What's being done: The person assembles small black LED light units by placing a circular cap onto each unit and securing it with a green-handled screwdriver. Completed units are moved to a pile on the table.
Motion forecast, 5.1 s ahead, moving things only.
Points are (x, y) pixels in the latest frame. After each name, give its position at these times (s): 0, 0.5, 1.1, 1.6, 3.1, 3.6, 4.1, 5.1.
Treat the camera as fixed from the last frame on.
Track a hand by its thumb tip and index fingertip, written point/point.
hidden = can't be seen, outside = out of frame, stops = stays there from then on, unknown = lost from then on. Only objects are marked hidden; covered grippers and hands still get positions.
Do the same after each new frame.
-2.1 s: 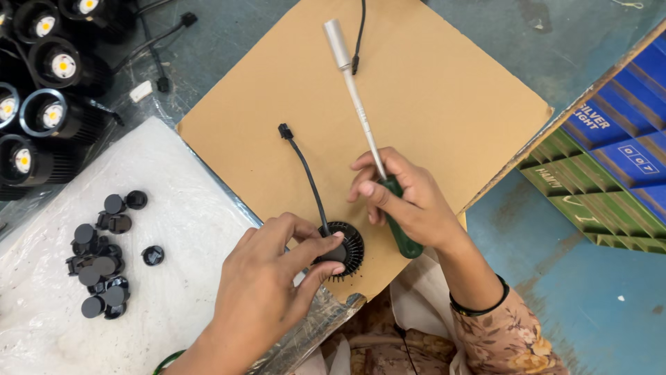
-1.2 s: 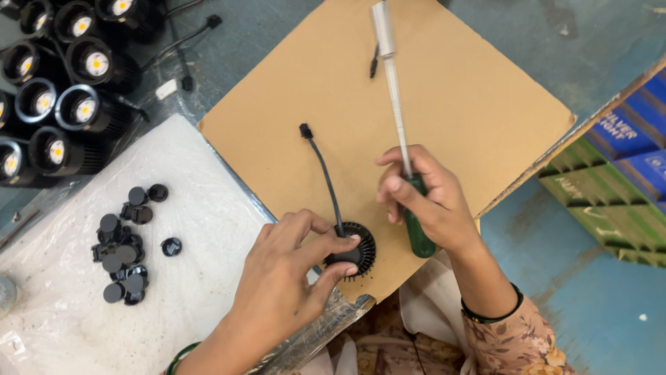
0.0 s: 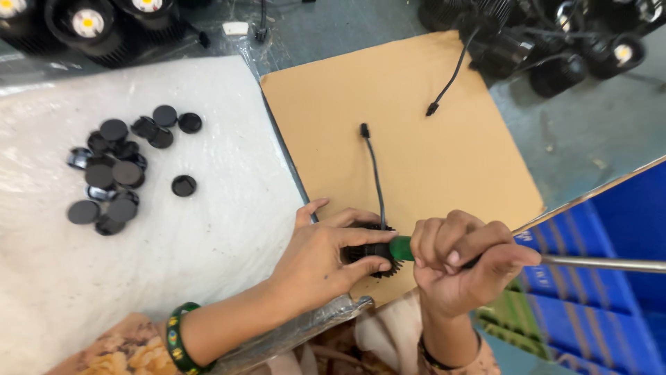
green-handled screwdriver: (520, 258) (542, 281) (571, 304) (560, 300) (512, 272) (552, 282) (518, 257) (451, 178)
black LED light unit with cable: (375, 250) (368, 254) (365, 256) (365, 257) (379, 247) (377, 246) (377, 246) (361, 196)
black circular cap: (381, 250) (385, 251) (386, 250) (386, 249) (396, 238) (397, 240) (395, 239) hidden
left hand: (386, 269)/(390, 243) (388, 266)/(392, 239) (388, 263)/(390, 238) (388, 264)/(392, 237) (403, 286)/(378, 213) (402, 286)/(379, 214) (398, 285)/(380, 217) (356, 217)/(401, 193)
right hand: (530, 276)/(466, 269) (579, 281)/(495, 275) outside/(587, 326) (617, 318)/(549, 304) (552, 273)/(483, 282) (619, 301)/(543, 297) (522, 254)/(481, 268) (438, 179)/(429, 185)

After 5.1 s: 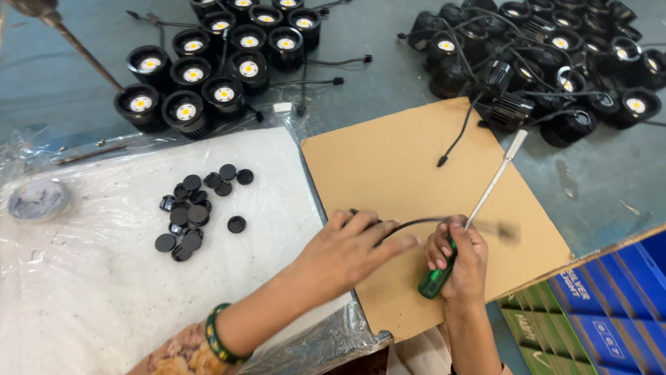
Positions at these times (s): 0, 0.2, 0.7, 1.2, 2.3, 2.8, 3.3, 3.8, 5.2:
green-handled screwdriver: (468, 222) (491, 231) (489, 229) (490, 230) (486, 220) (475, 224) (461, 222) (457, 222) (472, 225)
black LED light unit with cable: (369, 229) (380, 242) (374, 216) (366, 212) (297, 113) (275, 77) (276, 83) stops
black LED light unit with cable: (495, 77) (495, 77) (495, 77) (495, 77) (495, 77) (495, 77) (495, 77) (466, 90) (390, 231)
left hand: (377, 256)/(414, 233) (380, 272)/(419, 215) (353, 236)/(377, 200) (341, 232)/(361, 194) (310, 132)/(303, 103) (284, 100)/(274, 68) (457, 126)/(432, 109) (507, 26)/(504, 52) (408, 275)/(385, 198)
right hand: (456, 223)/(448, 229) (476, 223)/(466, 235) (481, 221)/(470, 236) (481, 224)/(469, 240) (477, 213)/(467, 228) (463, 218)/(453, 232) (446, 218)/(438, 232) (443, 214)/(436, 231) (452, 221)/(449, 233)

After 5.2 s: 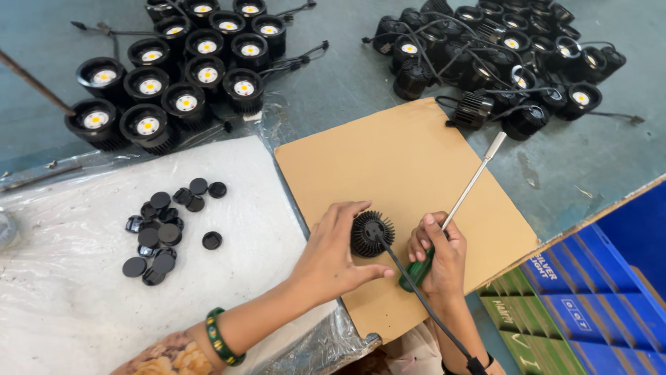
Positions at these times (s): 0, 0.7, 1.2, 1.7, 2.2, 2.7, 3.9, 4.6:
green-handled screwdriver: (447, 220) (415, 220) (401, 218) (404, 218) (407, 213) (404, 217) stops
black LED light unit with cable: (370, 233) (369, 237) (365, 244) (371, 250) (369, 241) (359, 239) stops
black circular cap: (212, 241) (212, 241) (212, 241) (212, 241) (212, 241) (212, 241) (279, 261) (272, 259)
left hand: (390, 275)/(362, 200) (379, 225)/(366, 219) (372, 218)/(367, 223) (379, 223)/(373, 226) (374, 214)/(367, 207) (223, 253)/(233, 219) (282, 278)/(276, 253) (272, 279)/(277, 249)
right hand: (429, 218)/(427, 230) (384, 244)/(406, 237) (376, 241)/(393, 233) (383, 245)/(397, 232) (384, 233)/(397, 227) (387, 222)/(383, 221) (397, 221)/(391, 222) (389, 225)/(385, 223)

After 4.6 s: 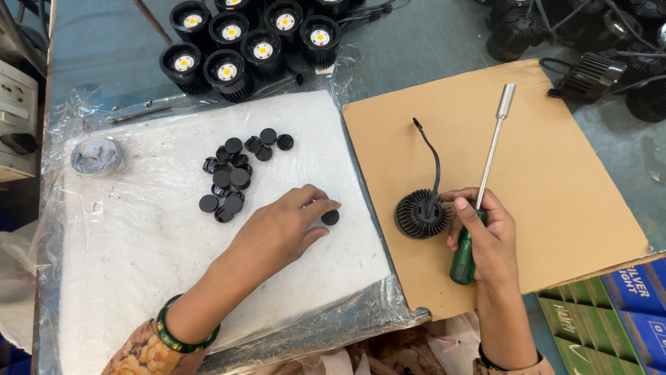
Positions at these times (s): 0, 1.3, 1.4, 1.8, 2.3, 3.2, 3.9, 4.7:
green-handled screwdriver: (480, 198) (442, 206) (441, 205) (453, 205) (622, 266) (572, 205) (529, 217) (514, 232)
black LED light unit with cable: (423, 214) (403, 226) (404, 226) (404, 226) (409, 227) (410, 225) (406, 226) (414, 231)
black circular cap: (330, 217) (401, 222) (403, 223) (401, 224) (415, 225) (418, 225) (415, 223) (426, 230)
left hand: (327, 236)/(336, 208) (402, 240)/(409, 215) (403, 240)/(410, 215) (404, 243)/(407, 218) (418, 242)/(422, 214) (416, 238)/(412, 218) (415, 239)/(410, 222) (415, 270)/(423, 202)
right hand: (456, 201)/(451, 199) (405, 251)/(416, 207) (404, 251)/(417, 208) (431, 229)/(438, 208) (656, 243)/(551, 249) (598, 187)/(524, 222) (567, 209)/(505, 240) (511, 227)/(485, 265)

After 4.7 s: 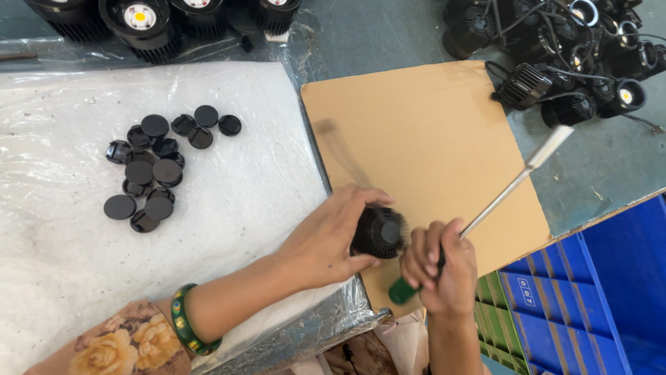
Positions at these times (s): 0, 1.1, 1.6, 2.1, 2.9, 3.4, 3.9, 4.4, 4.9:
green-handled screwdriver: (466, 230) (513, 262) (575, 287) (500, 265) (527, 187) (412, 175) (400, 173) stops
black LED light unit with cable: (378, 231) (381, 237) (381, 237) (380, 237) (381, 236) (374, 231) (305, 11) (312, 36) outside
black circular cap: (390, 231) (396, 234) (395, 232) (394, 234) (392, 232) (376, 223) hidden hidden hidden
left hand: (378, 270)/(388, 202) (383, 273)/(390, 209) (383, 268)/(389, 207) (381, 270)/(389, 207) (381, 269)/(386, 204) (370, 259)/(372, 188) (290, 70)/(346, 22) (298, 63)/(327, 14) (306, 8)/outside
right hand: (463, 225)/(439, 261) (548, 251)/(487, 273) (636, 298)/(555, 303) (497, 237)/(459, 256) (531, 159)/(500, 187) (404, 179)/(406, 154) (394, 178)/(395, 151) (393, 183)/(394, 155) (397, 182)/(398, 156)

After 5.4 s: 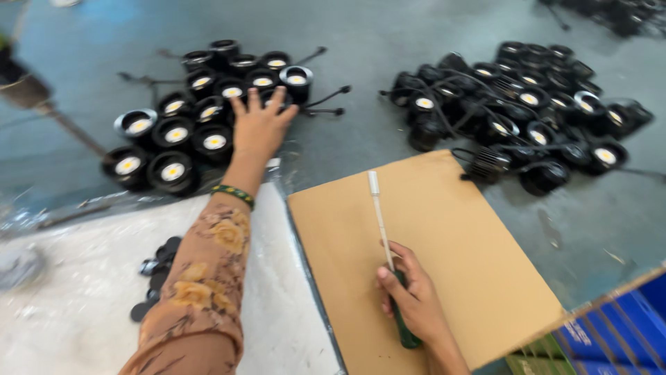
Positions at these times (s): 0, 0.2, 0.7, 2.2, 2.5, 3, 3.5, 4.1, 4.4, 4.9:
green-handled screwdriver: (390, 260) (386, 259) (426, 253) (448, 244) (443, 248) (409, 279) (407, 276) (404, 276) (428, 275) (425, 272)
black LED light unit with cable: (427, 132) (427, 132) (426, 127) (373, 294) (372, 296) (372, 300) (376, 309) (372, 305) (375, 298) (375, 295)
left hand: (288, 117)/(296, 103) (286, 113)/(292, 93) (442, 150)/(411, 105) (389, 293)/(380, 274) (378, 278)/(380, 272) (376, 267)/(372, 272) (389, 277)/(381, 277) (380, 270)/(383, 263) (339, 231)/(343, 225) (169, 318)/(169, 295)
right hand: (382, 271)/(384, 245) (379, 267)/(380, 241) (424, 247)/(415, 236) (443, 241)/(439, 228) (432, 246)/(430, 232) (380, 316)/(397, 273) (386, 311)/(393, 278) (386, 300)/(391, 273) (411, 284)/(417, 267) (404, 285)/(412, 266)

